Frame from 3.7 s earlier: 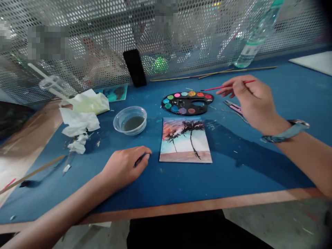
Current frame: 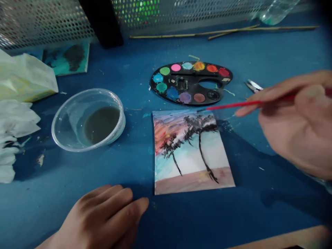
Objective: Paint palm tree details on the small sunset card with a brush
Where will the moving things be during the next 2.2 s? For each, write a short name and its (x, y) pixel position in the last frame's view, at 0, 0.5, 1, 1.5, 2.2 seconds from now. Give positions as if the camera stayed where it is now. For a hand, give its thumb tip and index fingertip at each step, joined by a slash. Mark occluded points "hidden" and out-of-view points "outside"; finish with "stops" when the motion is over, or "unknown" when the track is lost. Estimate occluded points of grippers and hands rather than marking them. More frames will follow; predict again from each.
red paintbrush: hidden (242, 135) (233, 147) (214, 149) (199, 138)

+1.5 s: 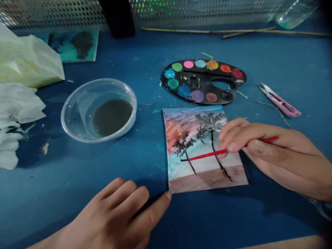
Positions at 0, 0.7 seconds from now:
red paintbrush: (230, 150) (214, 137)
left hand: (151, 234)/(170, 201) (139, 216)/(170, 201)
right hand: (245, 146)/(231, 154) (227, 134)/(214, 139)

